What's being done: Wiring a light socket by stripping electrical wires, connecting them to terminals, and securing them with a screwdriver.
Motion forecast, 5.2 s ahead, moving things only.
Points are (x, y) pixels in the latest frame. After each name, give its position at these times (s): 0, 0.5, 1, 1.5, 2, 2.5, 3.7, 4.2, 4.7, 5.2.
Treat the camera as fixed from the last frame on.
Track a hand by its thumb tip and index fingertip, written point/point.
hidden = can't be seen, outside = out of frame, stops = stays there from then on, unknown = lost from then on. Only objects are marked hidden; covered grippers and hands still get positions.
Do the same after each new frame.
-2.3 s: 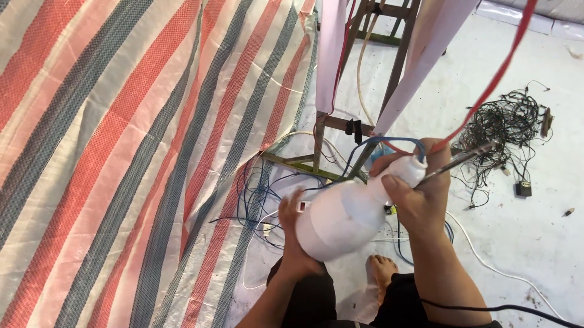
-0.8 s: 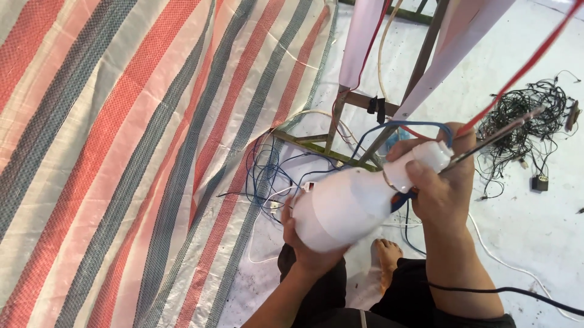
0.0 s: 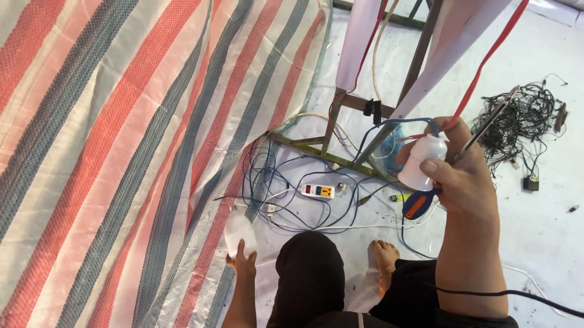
white LED light bulb: (239, 233) (227, 245) stops
blue and orange screwdriver: (461, 155) (458, 158) (477, 156) (471, 161) (471, 164) (459, 163) (469, 155) (471, 159) (514, 160) (529, 179)
white light socket body: (418, 172) (412, 174) (408, 157) (442, 152) (432, 156) (423, 153) (403, 139) (402, 165) (400, 146) (388, 146)
white light socket cap: (431, 149) (423, 153) (404, 138) (410, 146) (394, 145) (383, 140) (362, 161) (331, 147) (298, 197) (298, 197)
blue electrical wire: (394, 121) (390, 124) (386, 106) (365, 133) (348, 133) (340, 128) (374, 157) (362, 152) (351, 161) (362, 125)
red electrical wire: (484, 64) (477, 67) (502, 73) (496, 73) (520, 85) (486, 79) (469, 76) (463, 84) (418, 65) (422, 73)
left hand: (245, 243)/(230, 253) (323, 193)/(329, 187) (403, 152)/(410, 119) (412, 167)/(418, 130) (411, 173)/(386, 96) (395, 161)/(344, 86) (412, 160)/(413, 118) (398, 183)/(417, 153) (416, 169)/(412, 130) (386, 147)/(395, 131)
right hand: (426, 166)/(429, 131) (411, 181)/(424, 138) (424, 176)/(451, 138) (435, 166)/(435, 137) (417, 171)/(443, 142) (410, 169)/(425, 138) (430, 154)/(431, 127) (436, 151)/(421, 148) (563, 127)/(516, 116) (559, 161)/(540, 137)

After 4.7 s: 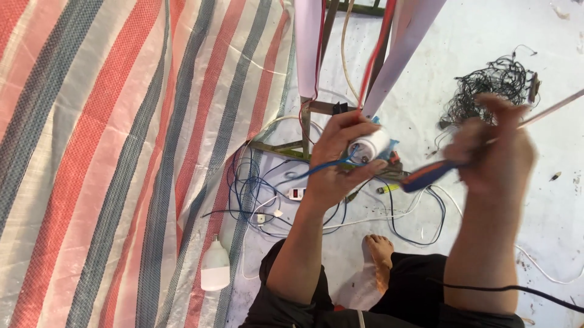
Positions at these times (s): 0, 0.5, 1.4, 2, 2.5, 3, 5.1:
blue and orange screwdriver: (488, 144) (508, 160) (458, 193) (460, 191) (471, 180) (479, 166) (495, 166)
white light socket body: (367, 147) (355, 149) (338, 164) (337, 166) (342, 172) (342, 174) (346, 174)
blue electrical wire: (321, 168) (326, 130) (314, 144) (312, 147) (317, 150) (316, 151) (323, 150)
red electrical wire: (371, 64) (377, 71) (352, 82) (350, 84) (361, 91) (367, 89) (369, 90)
left hand: (387, 167)/(376, 129) (352, 151)/(360, 132) (336, 154)/(349, 147) (335, 157)/(349, 149) (341, 166)/(354, 160) (346, 169)/(357, 160) (351, 165)/(360, 159)
right hand: (530, 106)/(485, 99) (534, 139)/(514, 116) (484, 217)/(466, 186) (486, 218)/(467, 181) (507, 204)/(479, 170) (505, 181)/(482, 161) (510, 165)/(555, 183)

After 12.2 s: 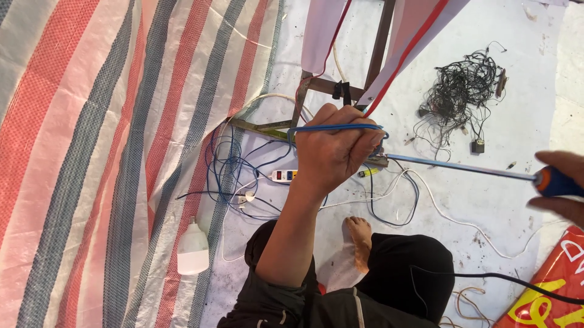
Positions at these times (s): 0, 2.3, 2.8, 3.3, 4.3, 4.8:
blue and orange screwdriver: (497, 173) hidden hidden (492, 115) (440, 103) (447, 133)
white light socket body: (372, 148) (361, 145) (360, 142) (345, 142) (355, 139) (337, 123)
blue electrical wire: (336, 128) (331, 117) (331, 115) (322, 109) (339, 105) (342, 121)
red electrical wire: (400, 64) (385, 59) (385, 57) (390, 47) (373, 45) (340, 42)
left hand: (382, 130)/(373, 134) (364, 118)/(369, 130) (358, 118)/(368, 134) (335, 107)/(363, 132) (345, 118)/(364, 128) (323, 104)/(341, 114)

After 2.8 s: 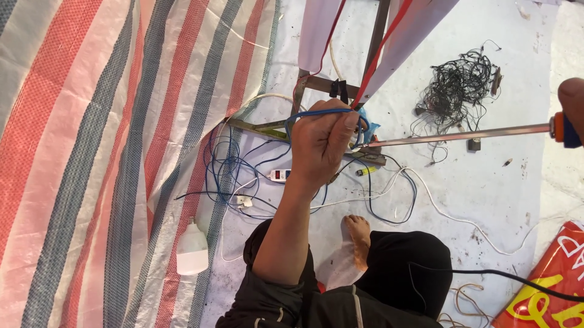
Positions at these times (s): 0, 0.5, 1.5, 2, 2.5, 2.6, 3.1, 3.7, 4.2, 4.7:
blue and orange screwdriver: hidden (488, 108) (435, 97) (442, 126) (464, 110) (471, 110) (474, 126) (435, 127) (370, 181) (364, 197)
white light socket body: (356, 138) (342, 138) (351, 135) (333, 119) (360, 143) (369, 154) (392, 164) (394, 157) (357, 197) (340, 206)
blue electrical wire: (327, 111) (317, 105) (334, 101) (338, 117) (357, 99) (357, 101) (384, 112) (358, 110) (197, 151) (225, 170)
red electrical wire: (379, 53) (384, 43) (366, 41) (334, 39) (388, 43) (383, 48) (410, 53) hidden hidden hidden
left hand: (354, 113)/(364, 129) (330, 103)/(359, 128) (340, 114)/(360, 124) (318, 100)/(337, 110) (354, 111)/(379, 111) (350, 108)/(369, 114) (358, 107)/(375, 105) (335, 97)/(350, 105) (178, 187)/(180, 179) (261, 233)/(252, 216)

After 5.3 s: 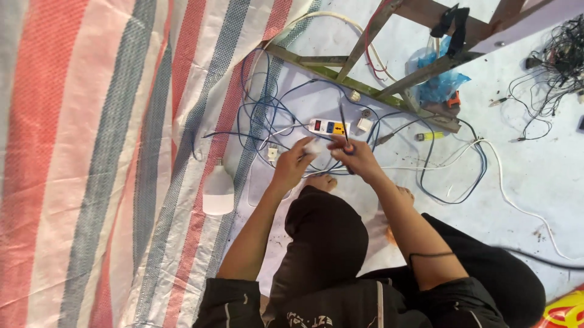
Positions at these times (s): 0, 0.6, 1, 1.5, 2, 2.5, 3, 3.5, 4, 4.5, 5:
blue and orange screwdriver: (347, 141) (463, 110) (550, 118) (559, 102) (545, 146) (516, 149) (519, 151) (565, 149) outside outside outside
white light socket cap: (313, 148) (442, 114) (522, 108) (528, 113) (508, 152) (483, 158) (481, 156) (495, 147) (516, 147) (556, 154) (569, 152)
blue electrical wire: (263, 123) (301, 138) (133, 213) (227, 154) stops
left hand: (315, 157)/(312, 137) (196, 177)/(208, 162) (19, 262)/(16, 246) (352, 174)/(366, 146) outside outside outside (546, 75)/(571, 62) (516, 148)/(526, 112) (501, 116)/(466, 102) (542, 148)/(515, 135)
right hand: (327, 152)/(332, 150) (438, 104)/(437, 112) (532, 96)/(524, 94) (516, 112)/(532, 98) (500, 149)/(512, 144) (476, 159)/(483, 157) (472, 159)/(485, 149) (457, 160)/(498, 128) (476, 167)/(546, 130) (509, 174)/outside (527, 173)/outside

